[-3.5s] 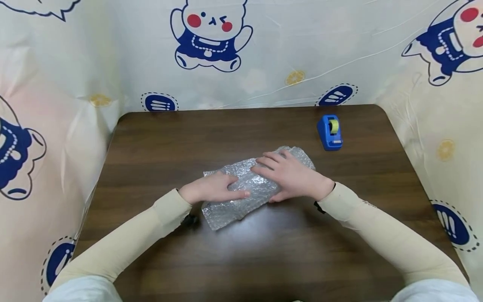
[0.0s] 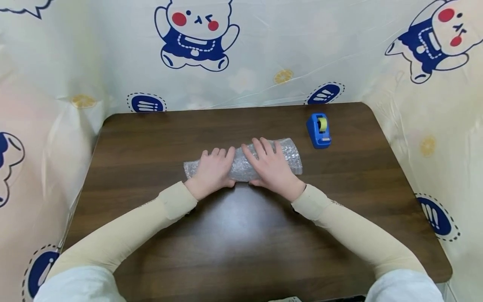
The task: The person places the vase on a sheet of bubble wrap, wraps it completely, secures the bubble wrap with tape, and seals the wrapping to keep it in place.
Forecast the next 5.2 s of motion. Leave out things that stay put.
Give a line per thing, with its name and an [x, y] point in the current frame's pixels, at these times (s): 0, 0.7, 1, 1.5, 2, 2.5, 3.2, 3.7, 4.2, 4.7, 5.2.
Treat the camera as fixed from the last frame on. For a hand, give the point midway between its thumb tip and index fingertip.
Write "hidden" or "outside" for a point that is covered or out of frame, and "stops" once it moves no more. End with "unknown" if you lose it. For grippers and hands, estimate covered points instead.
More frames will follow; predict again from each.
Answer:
vase wrapped in bubble wrap: [244, 163] [244, 160] [245, 157] [244, 152] [250, 169] [250, 168] [248, 162] [248, 162] [250, 171] [247, 166] [247, 162]
left hand: [226, 166] [229, 163] [227, 158] [224, 156] [229, 170] [231, 165] [228, 164] [227, 165] [231, 173] [229, 164] [226, 165]
right hand: [239, 165] [238, 160] [237, 162] [242, 183] [238, 174] [238, 169] [238, 164] [237, 171] [238, 176] [238, 164] [243, 164]

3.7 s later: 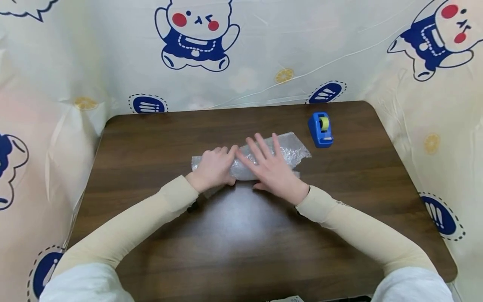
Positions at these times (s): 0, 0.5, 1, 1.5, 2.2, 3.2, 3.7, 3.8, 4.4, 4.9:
left hand: [228, 166] [233, 173] [231, 164] [228, 165] [239, 160] [240, 161] [240, 164] [240, 164] [241, 155] [242, 145]
right hand: [239, 171] [239, 176] [240, 164] [244, 164] [246, 160] [277, 129] [262, 141] [255, 148] [254, 156] [250, 159]

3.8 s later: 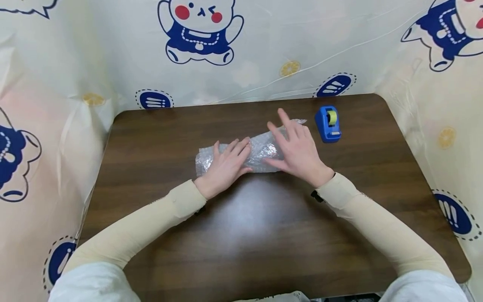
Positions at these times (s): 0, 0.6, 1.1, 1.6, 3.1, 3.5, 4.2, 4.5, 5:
left hand: [245, 160] [245, 150] [246, 140] [242, 145] [234, 147] [233, 156] [232, 150] [231, 152] [235, 154]
right hand: [260, 143] [258, 151] [254, 155] [256, 152] [251, 152] [251, 151] [248, 147] [248, 144] [242, 144]

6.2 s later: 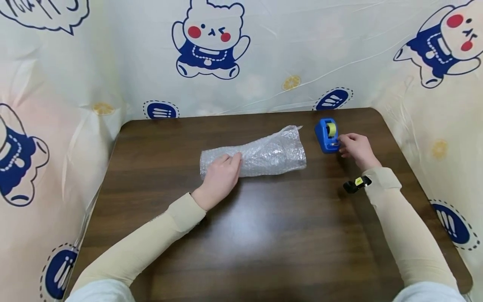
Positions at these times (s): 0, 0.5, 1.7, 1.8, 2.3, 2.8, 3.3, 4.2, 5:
right hand: [333, 137] [329, 139] [333, 156] [333, 156] [333, 157] [331, 155] [329, 156] [331, 152] [341, 139]

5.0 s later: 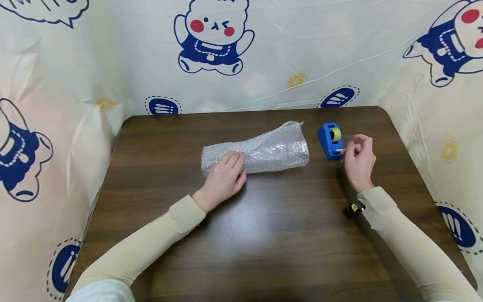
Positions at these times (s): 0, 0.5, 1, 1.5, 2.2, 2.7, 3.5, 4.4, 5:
strip of clear tape: hidden hidden hidden hidden hidden [338, 152] [339, 159] [340, 163] [339, 163]
left hand: [239, 162] [239, 162] [239, 162] [238, 165] stops
right hand: [346, 139] [344, 139] [342, 140] [336, 141] [333, 158] [334, 157] [334, 159] [333, 160] [333, 164]

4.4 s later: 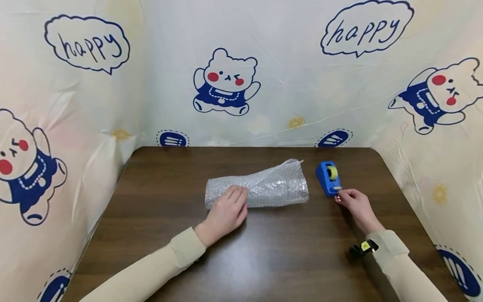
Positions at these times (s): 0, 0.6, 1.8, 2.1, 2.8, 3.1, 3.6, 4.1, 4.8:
strip of clear tape: [337, 195] [337, 196] [282, 168] [265, 163] [257, 172] [259, 172] [256, 176] [256, 177] [260, 181]
right hand: [331, 192] [331, 197] [277, 172] [261, 164] [251, 170] [252, 170] [248, 169] [248, 173] [253, 182]

